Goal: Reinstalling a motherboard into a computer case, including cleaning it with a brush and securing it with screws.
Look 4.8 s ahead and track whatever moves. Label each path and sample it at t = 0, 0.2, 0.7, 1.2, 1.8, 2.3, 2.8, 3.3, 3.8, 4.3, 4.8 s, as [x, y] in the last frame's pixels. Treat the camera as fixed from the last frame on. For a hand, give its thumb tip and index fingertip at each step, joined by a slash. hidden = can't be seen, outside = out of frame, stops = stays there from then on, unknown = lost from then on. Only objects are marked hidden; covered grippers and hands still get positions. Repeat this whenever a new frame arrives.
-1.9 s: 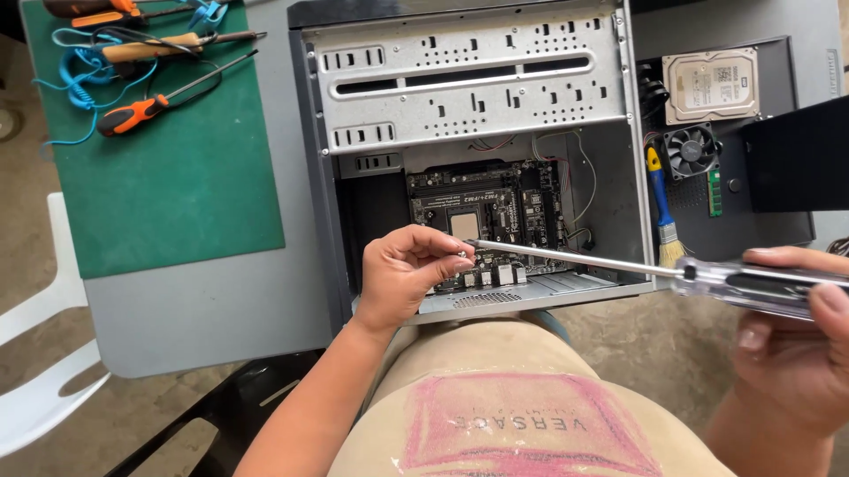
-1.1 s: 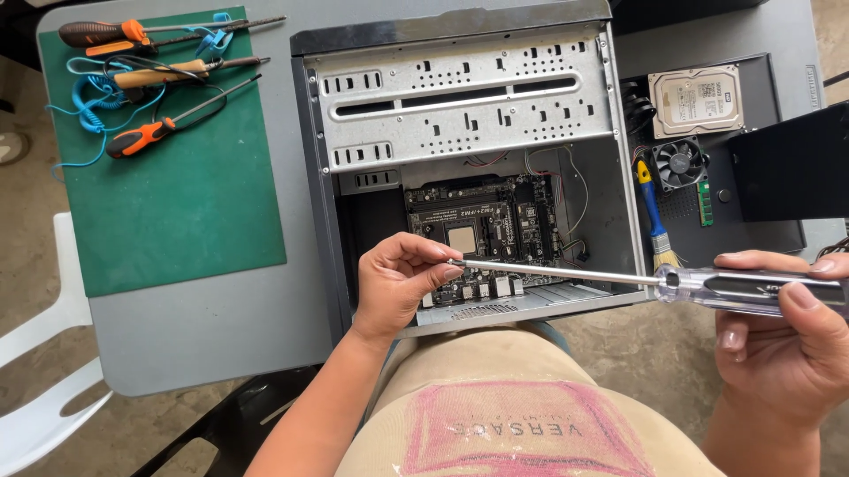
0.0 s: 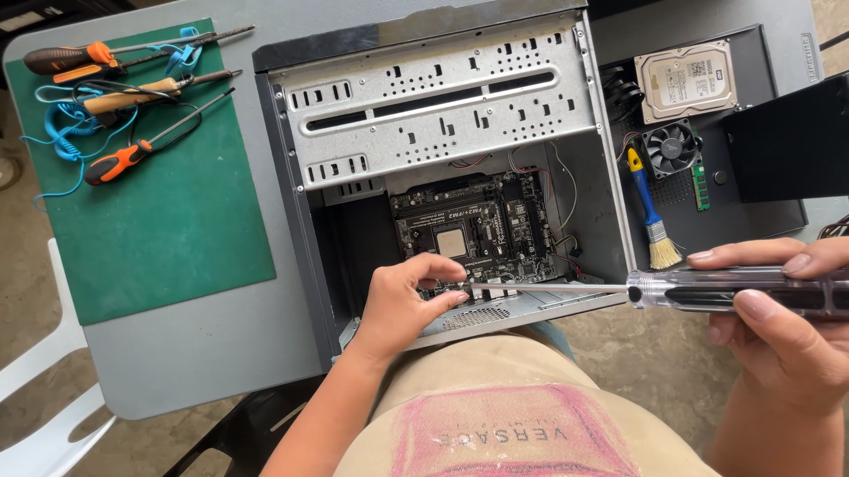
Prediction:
long screwdriver with clear and black handle: [643, 289] [638, 278] [610, 276] [604, 275] [597, 281] [589, 278] [579, 285] [582, 274] [590, 285] [569, 285] [570, 302]
left hand: [465, 297]/[459, 276] [450, 289]/[447, 263] [429, 282]/[445, 287] [428, 280]/[445, 287] [427, 279]/[444, 286] [428, 280]/[444, 286] [428, 280]/[445, 287] [428, 283]/[445, 290] [438, 286]/[447, 290] [440, 291]/[447, 293] [441, 285]/[440, 278]
right hand: [753, 299]/[802, 273] [707, 283]/[759, 270] [641, 278]/[673, 271] [634, 275]/[665, 270] [627, 281]/[657, 276] [610, 283]/[650, 265] [591, 285]/[656, 292] [598, 289]/[609, 266] [624, 292]/[644, 277] [584, 280]/[592, 249] [582, 296]/[583, 279]

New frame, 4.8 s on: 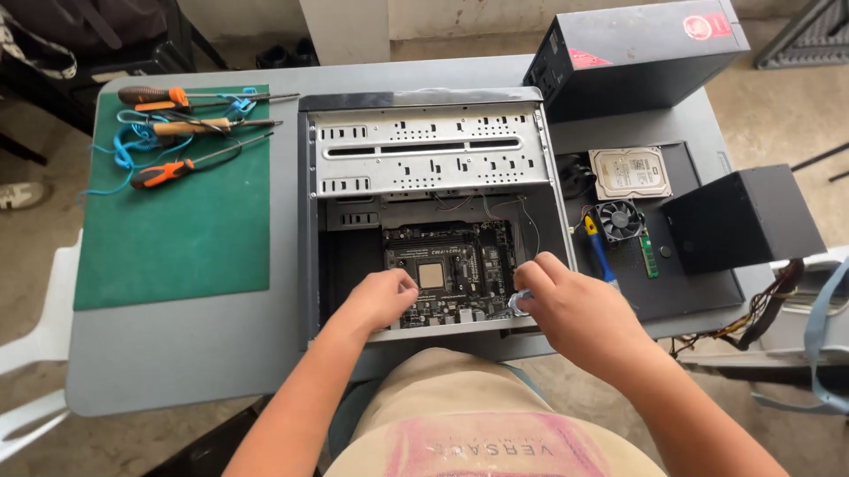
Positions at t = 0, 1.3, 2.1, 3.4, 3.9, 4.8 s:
right hand: [530, 298]/[531, 284] [513, 300]/[502, 295] [538, 314]/[514, 316] [543, 279]/[523, 253] [540, 285]/[513, 247] [511, 285]/[532, 274]

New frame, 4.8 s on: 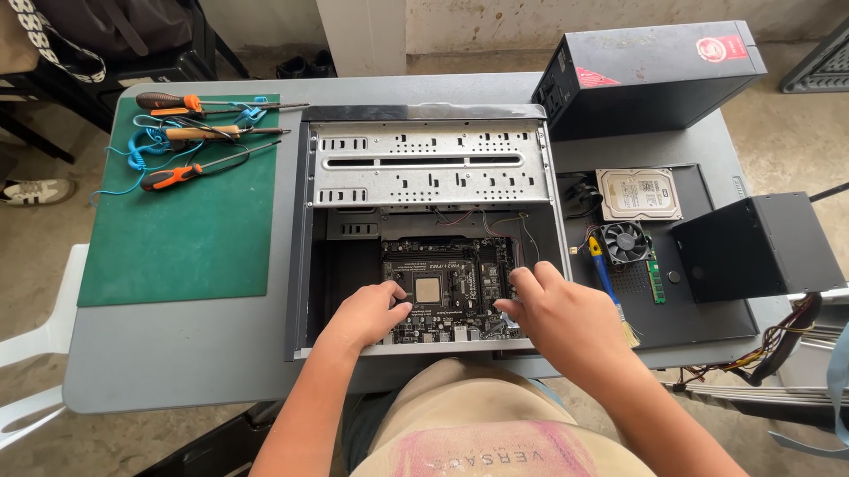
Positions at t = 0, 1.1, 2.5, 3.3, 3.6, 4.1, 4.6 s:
long screwdriver with clear and black handle: [509, 317] [526, 323] [525, 311] [291, 267] [236, 245] [282, 241] hidden
left hand: [407, 305]/[402, 299] [411, 309]/[404, 299] [408, 305]/[403, 298] [332, 297]/[344, 294] [246, 252]/[251, 254] [286, 259]/[278, 250] [268, 263]/[264, 252]
right hand: [503, 305]/[525, 294] [540, 323]/[536, 303] [509, 317]/[525, 294] [445, 395]/[451, 385] [425, 426]/[429, 406] [451, 443]/[456, 425] [601, 365]/[595, 355]

